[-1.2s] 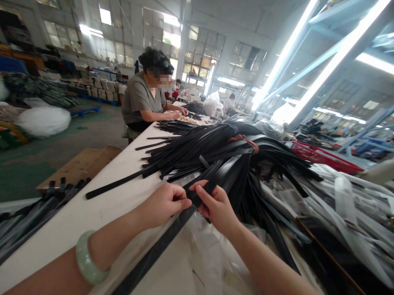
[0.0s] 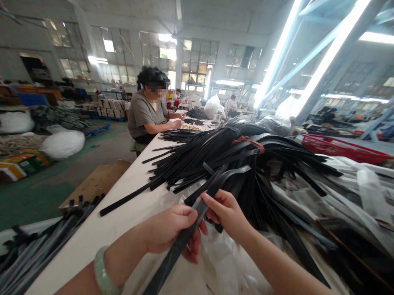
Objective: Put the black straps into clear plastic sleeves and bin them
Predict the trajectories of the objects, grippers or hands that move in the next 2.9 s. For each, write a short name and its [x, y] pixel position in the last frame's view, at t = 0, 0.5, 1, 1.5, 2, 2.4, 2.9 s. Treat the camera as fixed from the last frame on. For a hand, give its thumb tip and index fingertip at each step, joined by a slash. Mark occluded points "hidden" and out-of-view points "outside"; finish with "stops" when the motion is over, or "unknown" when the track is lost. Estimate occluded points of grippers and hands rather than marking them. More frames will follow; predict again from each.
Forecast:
black strap: [188, 232] [184, 237] [183, 241] [179, 245] [176, 259] hidden hidden
clear plastic sleeve: [174, 254] [171, 258] [172, 257] [173, 256] [176, 264] hidden hidden
left hand: [203, 211]/[204, 231] [202, 206]/[203, 229] [204, 208]/[204, 230] [204, 206]/[202, 226] [207, 227]/[207, 229] unknown
right hand: [207, 190]/[205, 205] [211, 186]/[203, 190] [219, 178]/[212, 185] [207, 187]/[201, 198] [219, 180]/[219, 192] [205, 204]/[202, 204] [202, 206]/[200, 204]

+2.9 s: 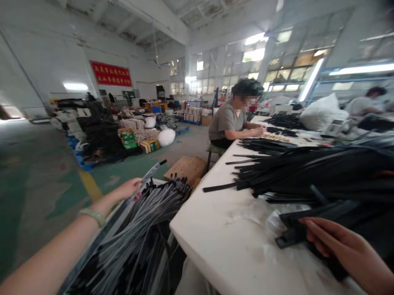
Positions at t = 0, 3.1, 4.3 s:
clear plastic sleeve: hidden [266, 237] [289, 206]
left hand: [146, 185]/[145, 184] [284, 254]/[268, 243] [300, 211]/[293, 214]
right hand: [307, 225]/[299, 222] [327, 233]/[292, 210] [323, 208]/[319, 217]

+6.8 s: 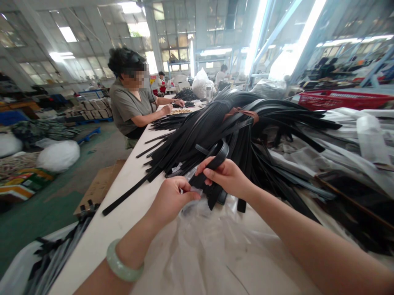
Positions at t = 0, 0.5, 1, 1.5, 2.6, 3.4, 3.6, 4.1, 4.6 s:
black strap: [222, 153] [221, 154] [218, 157] [213, 161] [198, 202] [202, 197] [197, 204] [198, 201] [186, 234]
clear plastic sleeve: [193, 195] [192, 195] [195, 195] [164, 238] outside outside outside outside outside
left hand: [200, 194]/[191, 199] [200, 194]/[190, 199] [203, 192]/[199, 197] [185, 227]/[170, 237] [203, 216]/[192, 229] [204, 203]/[195, 214] [204, 201]/[196, 212] [206, 194]/[198, 208] [202, 192]/[199, 205]
right hand: [203, 171]/[200, 173] [203, 171]/[200, 173] [199, 178]/[199, 182] [200, 172]/[193, 188] [199, 181]/[186, 194] [196, 196]/[194, 206] [208, 176]/[203, 186] [204, 181]/[202, 189] [203, 184]/[213, 198]

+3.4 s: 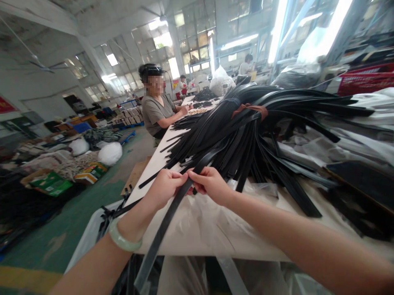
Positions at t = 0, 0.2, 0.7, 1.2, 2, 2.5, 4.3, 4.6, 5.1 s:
black strap: [196, 172] [193, 177] [194, 175] [184, 194] [130, 253] [39, 272] hidden hidden hidden
clear plastic sleeve: [161, 232] [161, 232] [160, 232] [163, 238] [130, 253] [39, 272] hidden hidden hidden
clear plastic sleeve: hidden hidden hidden hidden hidden hidden [184, 219] [195, 171] [194, 176]
left hand: [195, 175]/[192, 184] [197, 174]/[193, 183] [199, 171]/[195, 181] [197, 170]/[196, 179] [137, 246]/[145, 255] [66, 215]/[63, 218] [195, 194]/[191, 196] [202, 166]/[194, 171] [193, 166]/[193, 166]
right hand: [189, 169]/[190, 178] [199, 158]/[198, 166] [196, 161]/[198, 168] [195, 163]/[205, 174] [188, 173]/[192, 180] [189, 176]/[193, 177] [192, 188]/[186, 179] [198, 165]/[194, 165] [187, 169]/[195, 177]

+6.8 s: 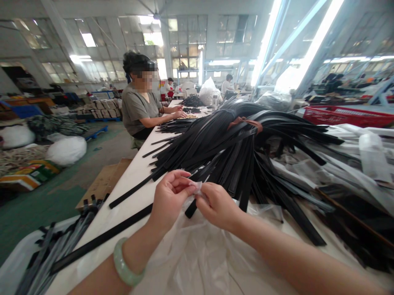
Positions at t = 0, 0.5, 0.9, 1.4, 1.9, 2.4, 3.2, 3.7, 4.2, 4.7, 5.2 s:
black strap: [140, 216] [140, 216] [140, 216] [140, 216] [195, 177] [141, 214] [215, 166] [240, 151] [266, 196] [289, 180] [282, 177]
clear plastic sleeve: [196, 191] [189, 199] [193, 196] [187, 199] [182, 186] [188, 188] [178, 192] [178, 196] [184, 203] [176, 181] [184, 186]
left hand: [197, 186]/[189, 175] [198, 187]/[188, 178] [198, 187]/[191, 177] [196, 190]/[186, 181] [190, 181]/[179, 172] [188, 184]/[184, 171] [187, 197]/[186, 181] [186, 205]/[184, 202] [195, 206]/[196, 199] [185, 188]/[180, 162] [183, 188]/[185, 177]
right hand: [199, 197]/[203, 204] [184, 208]/[190, 193] [200, 192]/[197, 193] [186, 200]/[191, 208] [208, 170]/[216, 179] [201, 173]/[197, 182] [216, 154]/[213, 173] [234, 144]/[227, 157] [186, 198]/[183, 187] [211, 170]/[210, 168] [208, 176]/[208, 175]

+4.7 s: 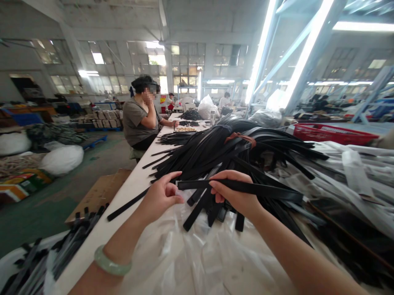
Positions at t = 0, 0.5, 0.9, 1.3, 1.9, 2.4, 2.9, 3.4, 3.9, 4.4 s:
black strap: [268, 191] [265, 187] [254, 182] [257, 180] [269, 190] [262, 193] [246, 183] [240, 187] [266, 185] [258, 200]
clear plastic sleeve: [177, 193] [184, 198] [191, 204] [186, 207] [188, 215] [163, 252] [139, 265] outside [124, 278] [173, 234]
left hand: [186, 199]/[181, 174] [184, 200]/[186, 188] [197, 213]/[199, 196] [192, 215]/[191, 207] [200, 215]/[196, 229] [212, 208]/[195, 235] [213, 209]/[192, 233] [191, 231]/[174, 256] unknown
right hand: [210, 182]/[210, 181] [208, 188]/[207, 187] [194, 201]/[200, 206] [197, 192]/[203, 198] [203, 195]/[206, 200] [202, 205]/[205, 211] [224, 175]/[222, 192] [183, 269]/[184, 235] [208, 195]/[210, 192] [196, 213]/[200, 208]

